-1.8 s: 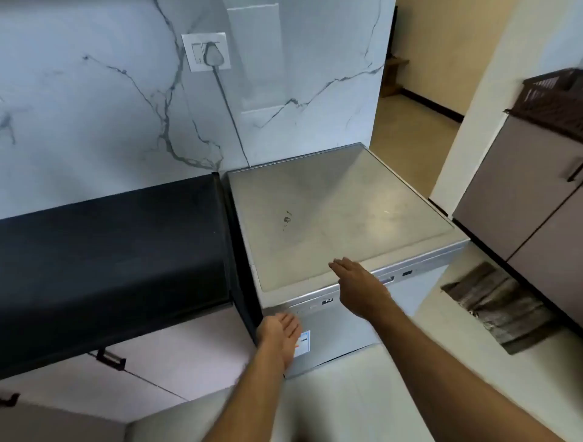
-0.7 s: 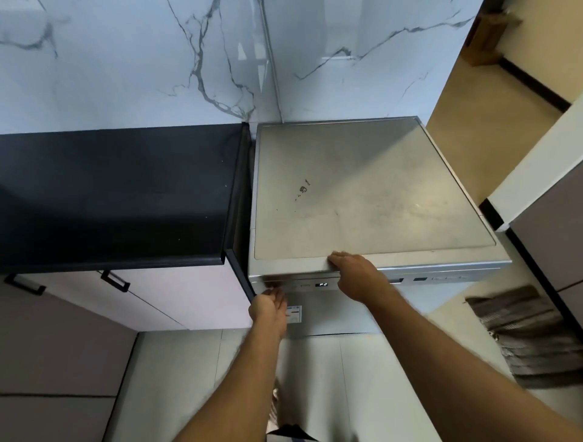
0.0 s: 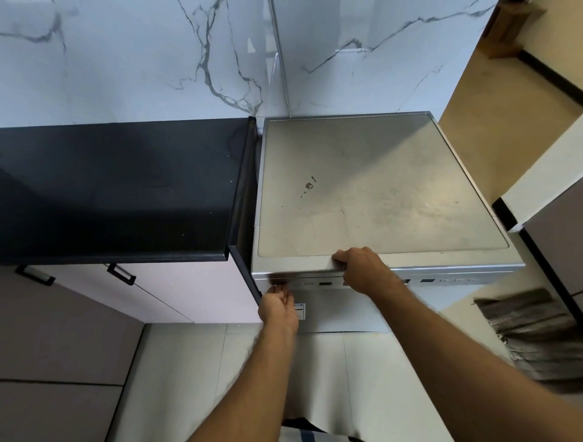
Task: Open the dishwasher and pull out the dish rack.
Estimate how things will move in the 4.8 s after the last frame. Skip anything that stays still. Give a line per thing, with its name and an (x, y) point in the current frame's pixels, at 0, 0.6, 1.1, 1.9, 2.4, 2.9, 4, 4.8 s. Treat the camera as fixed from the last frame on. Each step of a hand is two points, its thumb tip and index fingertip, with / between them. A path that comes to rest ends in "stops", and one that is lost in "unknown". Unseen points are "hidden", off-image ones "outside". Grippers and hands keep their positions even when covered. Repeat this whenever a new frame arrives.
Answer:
silver dishwasher door: (357, 306) (357, 306) (357, 306) (357, 306) (357, 306) (357, 306) (357, 306) (371, 305)
left hand: (283, 303)/(278, 288) (288, 291)/(289, 280) (285, 172)/(281, 120) (248, 4)/outside outside (263, 34)/outside (343, 265)/(341, 245) (370, 284)/(370, 273)
right hand: (354, 269)/(339, 262) (357, 277)/(342, 264) (370, 213)/(354, 194) (329, 123)/(328, 103) (323, 132)/(323, 114) (329, 136)/(324, 119) (387, 261)/(373, 247) (392, 262)/(380, 256)

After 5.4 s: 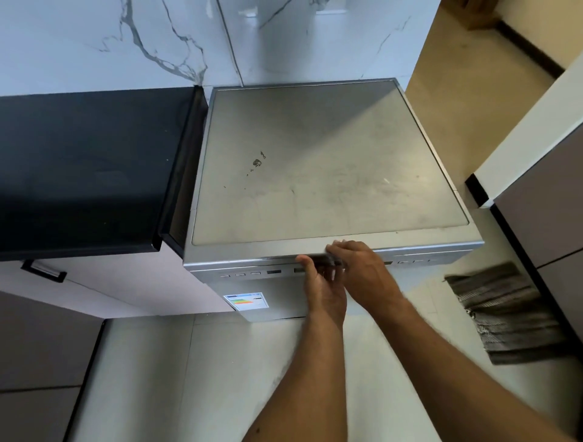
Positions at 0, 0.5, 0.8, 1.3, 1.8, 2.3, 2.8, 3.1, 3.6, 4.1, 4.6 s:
silver dishwasher door: (323, 290) (333, 289) (334, 294) (336, 303) (335, 305) (333, 305) (342, 335) (339, 375) (332, 401) (325, 395) (322, 384)
left hand: (301, 251)/(326, 250) (298, 254)/(332, 244) (313, 253)/(326, 256) (311, 273)/(323, 280) (310, 276)/(305, 272) (306, 281)/(293, 273) (307, 329)/(304, 315) (317, 413)/(310, 387) outside outside outside
right hand: (344, 263)/(330, 243) (343, 258)/(331, 243) (356, 259)/(335, 243) (358, 289)/(352, 268) (364, 269)/(361, 272) (364, 284)/(359, 287) (377, 321)/(375, 322) (374, 376)/(365, 378) outside outside outside

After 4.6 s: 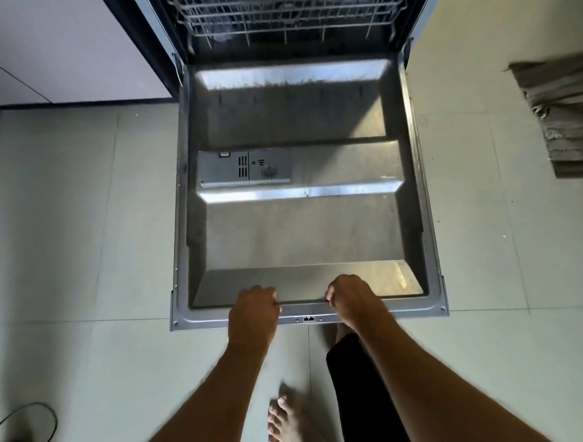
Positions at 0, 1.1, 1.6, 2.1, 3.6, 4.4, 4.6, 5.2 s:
silver dishwasher door: (302, 187) (303, 206) stops
left hand: (278, 298)/(274, 302) outside outside outside outside outside/(216, 17) outside/(209, 46) (203, 48)/(213, 142)
right hand: (334, 300)/(331, 300) outside outside outside outside (412, 10)/outside (413, 65)/(398, 45) (435, 170)/(421, 133)

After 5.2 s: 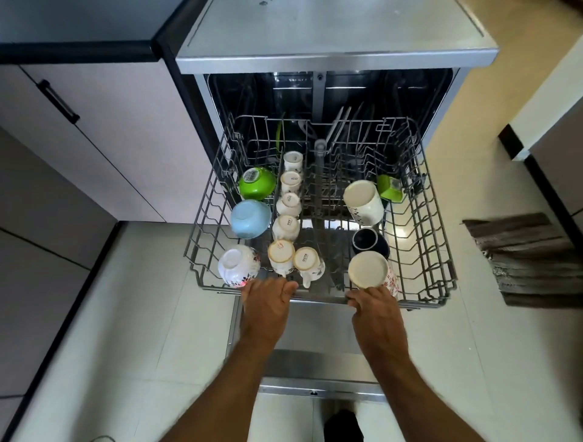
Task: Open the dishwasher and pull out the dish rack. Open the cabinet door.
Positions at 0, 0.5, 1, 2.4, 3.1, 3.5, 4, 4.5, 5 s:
left hand: (292, 278)/(287, 294) (295, 295)/(292, 305) (282, 277)/(275, 267) unknown
right hand: (357, 312)/(352, 300) (362, 322)/(355, 312) (358, 258)/(355, 246) unknown

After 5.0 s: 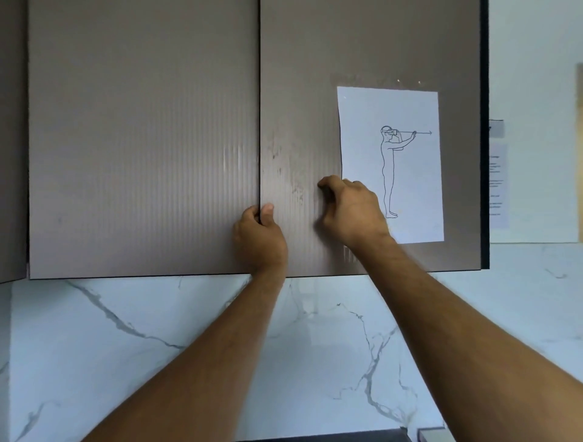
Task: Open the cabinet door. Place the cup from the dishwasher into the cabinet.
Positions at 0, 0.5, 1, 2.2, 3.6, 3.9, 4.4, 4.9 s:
brown cabinet door with a drawing: (372, 128) (377, 111) (442, 70) outside outside outside stops
left hand: (263, 201)/(263, 211) (275, 201)/(267, 213) (381, 183)/(352, 206) outside outside unknown
right hand: (334, 207)/(324, 185) (339, 210)/(340, 184) (448, 199)/(434, 173) outside outside unknown

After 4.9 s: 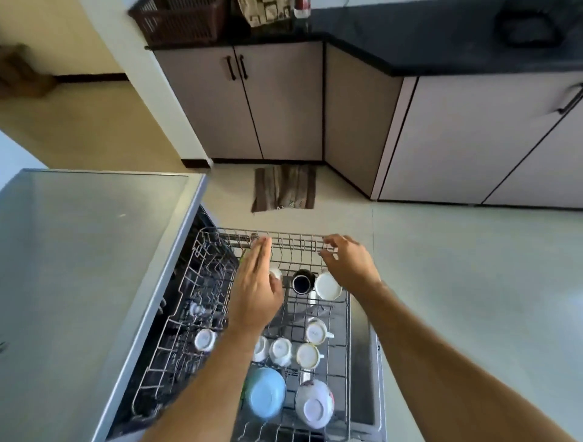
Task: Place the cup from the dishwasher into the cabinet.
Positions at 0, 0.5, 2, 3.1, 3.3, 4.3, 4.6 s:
cream mug with black diamond pattern: (276, 275) (276, 275) (237, 278) hidden hidden hidden hidden
white mug with red flowers: (329, 286) (329, 286) (342, 254) hidden hidden hidden hidden
left hand: (272, 273)/(265, 239) (272, 292)/(262, 260) (273, 287)/(219, 263) unknown
right hand: (320, 251)/(324, 241) (325, 296)/(326, 262) (322, 279)/(347, 233) unknown

